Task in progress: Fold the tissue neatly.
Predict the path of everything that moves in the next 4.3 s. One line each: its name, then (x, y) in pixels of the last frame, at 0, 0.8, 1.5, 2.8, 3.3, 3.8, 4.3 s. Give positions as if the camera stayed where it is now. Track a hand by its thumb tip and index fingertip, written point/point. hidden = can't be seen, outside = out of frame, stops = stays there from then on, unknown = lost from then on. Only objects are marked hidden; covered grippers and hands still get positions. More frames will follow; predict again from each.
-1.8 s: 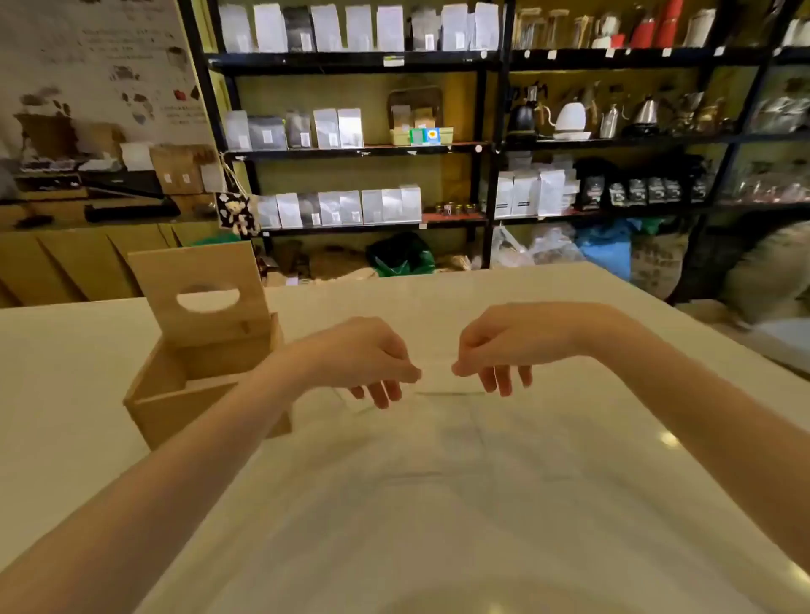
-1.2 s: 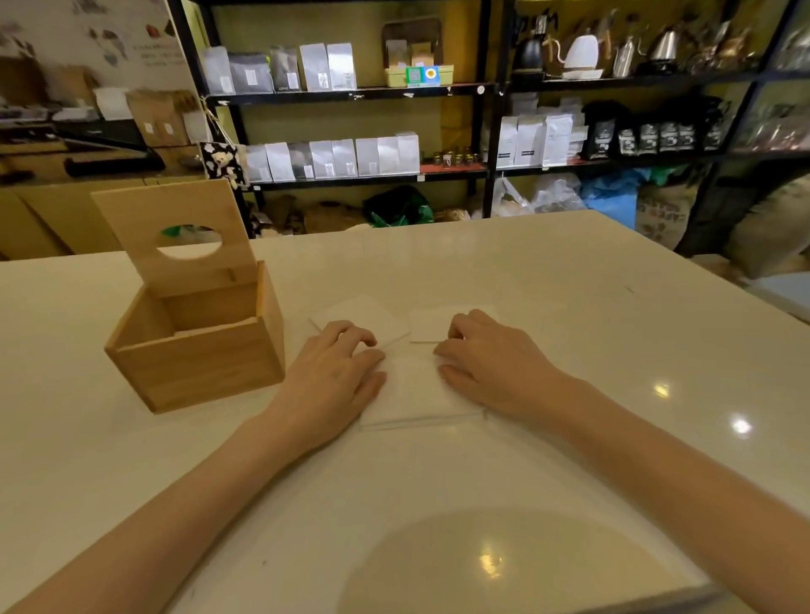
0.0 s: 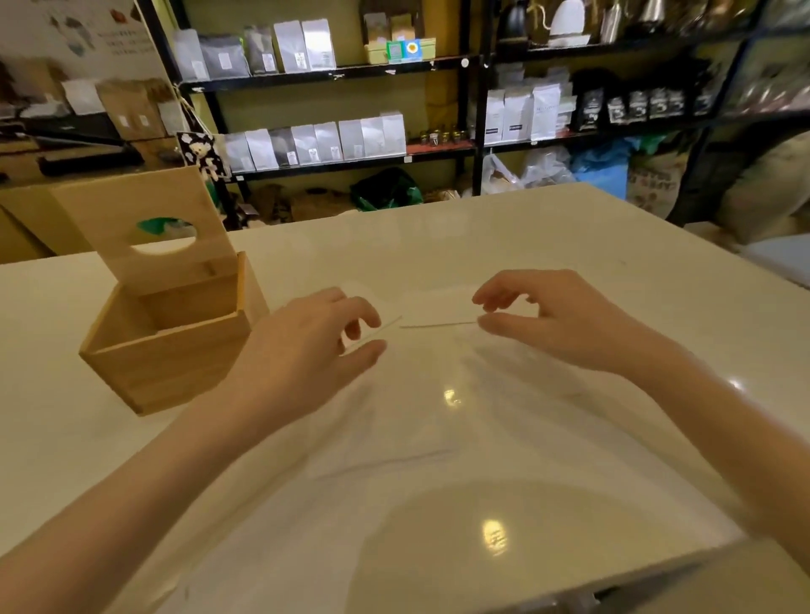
white folded tissue: hidden (509, 362) (417, 335) (382, 430) (380, 437) stops
white folded tissue: (440, 308) (440, 308) (440, 308) (440, 308) (440, 308) (446, 293) (449, 229)
left hand: (392, 339)/(390, 311) (460, 349)/(478, 335) (386, 289)/(405, 303) (342, 403)/(350, 388) (406, 274)/(407, 260) (409, 277)/(413, 281) (430, 235)/(437, 237)
right hand: (475, 318)/(468, 302) (498, 398)/(500, 393) (449, 277)/(439, 278) (410, 372)/(402, 372) (476, 272)/(468, 259) (479, 276)/(473, 277) (486, 219)/(477, 224)

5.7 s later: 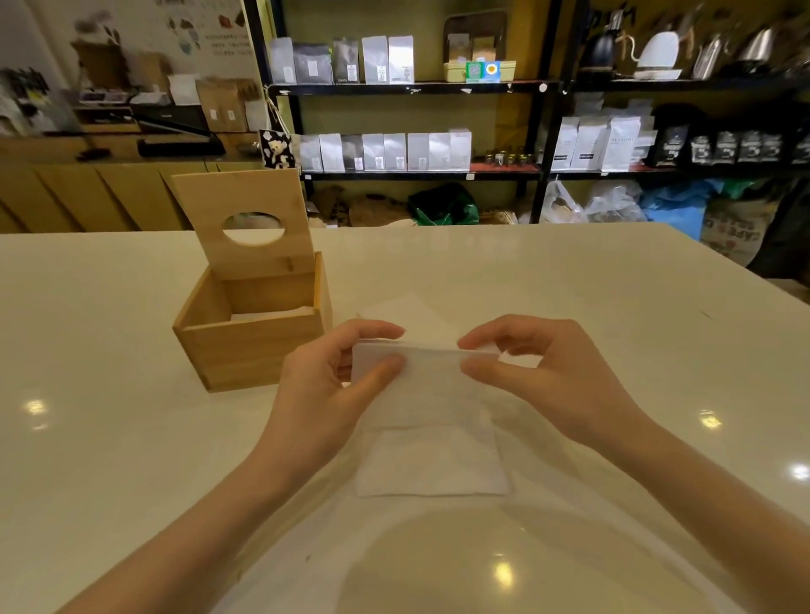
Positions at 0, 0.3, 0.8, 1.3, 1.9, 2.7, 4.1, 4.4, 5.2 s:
white folded tissue: (425, 386) (431, 384) (435, 436) (428, 449) (431, 452) (431, 452) hidden hidden hidden
white folded tissue: (408, 319) (408, 319) (408, 319) (408, 319) (408, 319) (404, 322) (429, 438) (424, 450) (427, 449)
left hand: (406, 359)/(410, 331) (386, 344)/(388, 333) (381, 393)/(387, 395) (384, 408)/(376, 420) (412, 475)/(430, 397) (405, 348)/(411, 311) (391, 399)/(395, 402) (389, 407)/(384, 398) (394, 415)/(400, 393)
right hand: (461, 360)/(455, 343) (472, 341)/(469, 339) (481, 387)/(466, 391) (472, 407)/(467, 407) (460, 467)/(432, 402) (412, 352)/(403, 335) (471, 400)/(484, 418) (466, 415)/(464, 402) (461, 414)/(454, 395)

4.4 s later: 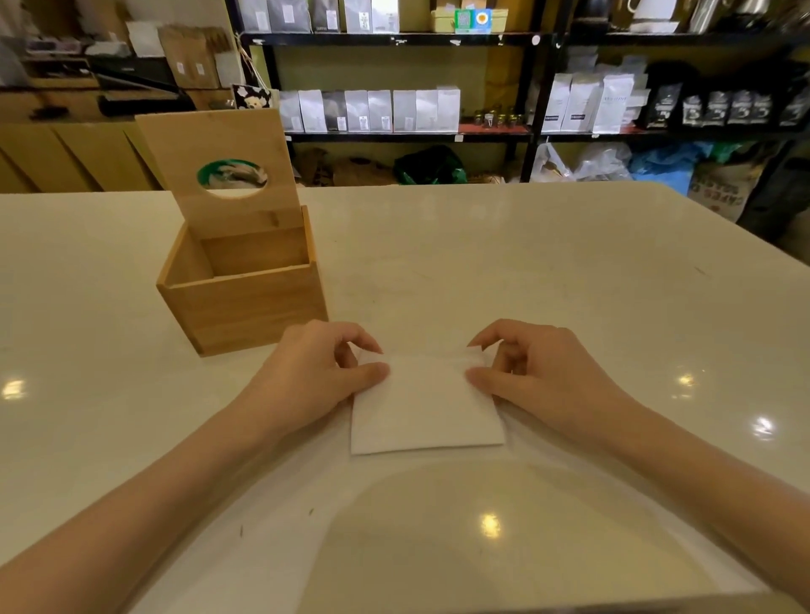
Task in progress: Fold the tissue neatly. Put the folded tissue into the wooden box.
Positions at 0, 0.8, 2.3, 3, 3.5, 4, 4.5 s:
white folded tissue: (425, 403) (427, 403) (257, 263) (260, 277) (254, 274) (255, 274) (230, 261)
left hand: (388, 362)/(382, 354) (393, 371)/(398, 349) (226, 248)/(216, 248) (224, 239)/(217, 239) (228, 239)/(236, 258) (234, 247)/(229, 277) (224, 249)/(207, 315)
right hand: (467, 368)/(465, 355) (461, 368)/(453, 350) (281, 221)/(282, 223) (296, 236)/(302, 245) (300, 234)/(290, 249) (292, 255)/(303, 267) (275, 253)/(291, 285)

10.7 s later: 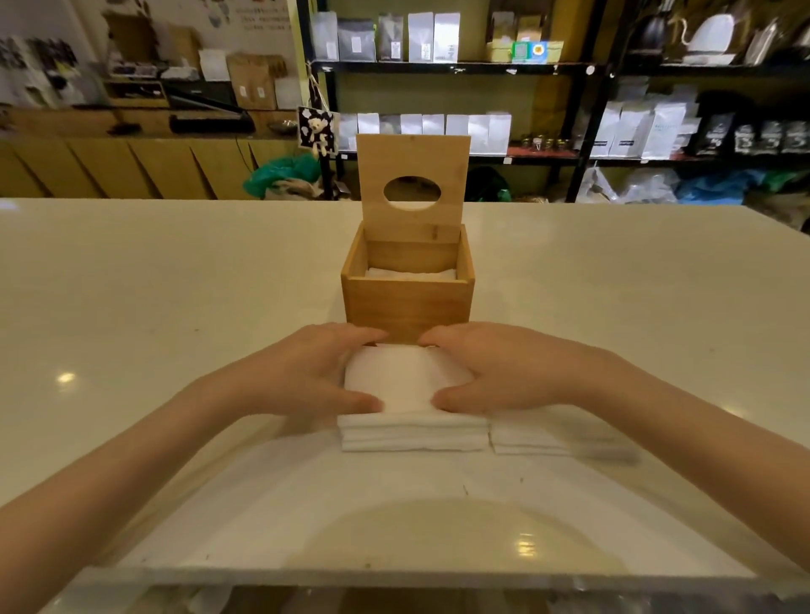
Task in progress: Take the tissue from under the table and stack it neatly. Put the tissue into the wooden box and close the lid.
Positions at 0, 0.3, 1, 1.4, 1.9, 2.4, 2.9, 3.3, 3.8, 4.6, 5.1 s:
stack of white tissues: (411, 395) (416, 400) (497, 270) (568, 365) (560, 382) (555, 388) (565, 391) (562, 370) (457, 218) (414, 244) (415, 260)
stack of white tissues: (557, 428) (557, 428) (557, 428) (557, 428) (557, 428) (575, 445) (583, 447) (576, 428) (444, 242) (402, 252) (403, 268)
left hand: (392, 398)/(401, 326) (399, 411)/(403, 371) (443, 265)/(469, 245) (529, 362)/(522, 309) (516, 356)/(493, 324) (522, 390)/(493, 350) (536, 396)/(516, 356) (533, 400)/(513, 332) (405, 199)/(422, 205) (387, 225)/(363, 226) (393, 244)/(370, 249)
right hand: (425, 398)/(411, 352) (422, 409)/(424, 375) (550, 247)/(511, 236) (601, 351)/(597, 337) (607, 358)/(606, 314) (588, 398)/(571, 350) (595, 403)/(593, 378) (599, 394)/(576, 332) (507, 231)/(479, 227) (437, 238)/(449, 235) (433, 249)/(443, 260)

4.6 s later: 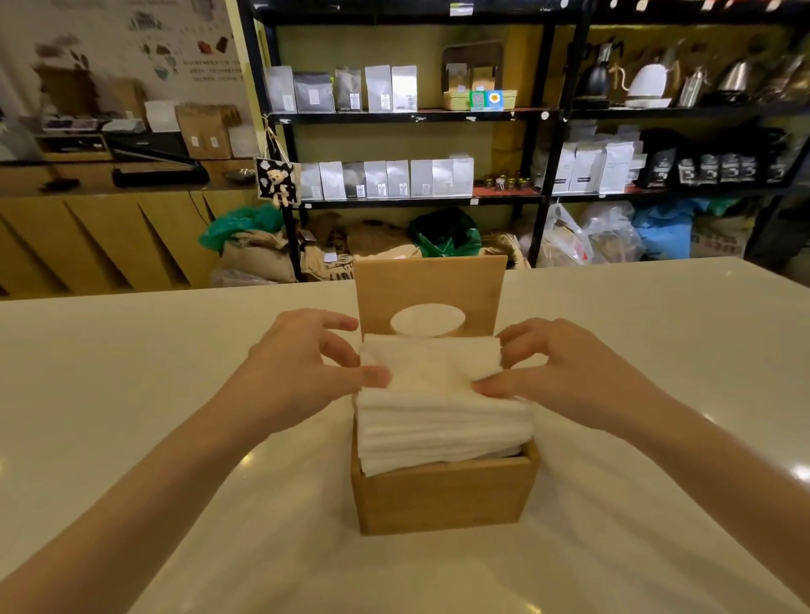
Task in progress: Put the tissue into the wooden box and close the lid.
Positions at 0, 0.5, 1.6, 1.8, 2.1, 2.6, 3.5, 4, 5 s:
stack of white tissues: (438, 395) (435, 406) (440, 459) (438, 461) (447, 459) (448, 460) (445, 463) (443, 461) (454, 469)
left hand: (397, 368)/(364, 372) (404, 384)/(373, 393) (394, 426)/(368, 420) (397, 427)/(370, 441) (414, 450)/(402, 415) (386, 484)/(396, 430) (419, 428)/(406, 425) (439, 452)/(437, 435) (462, 379)/(429, 226)
right hand: (467, 384)/(486, 385) (459, 392)/(471, 401) (455, 402)/(512, 440) (462, 393)/(498, 414) (468, 421)/(459, 410) (491, 478)/(461, 422) (455, 422)/(463, 416) (444, 446)/(450, 425) (463, 345)/(468, 231)

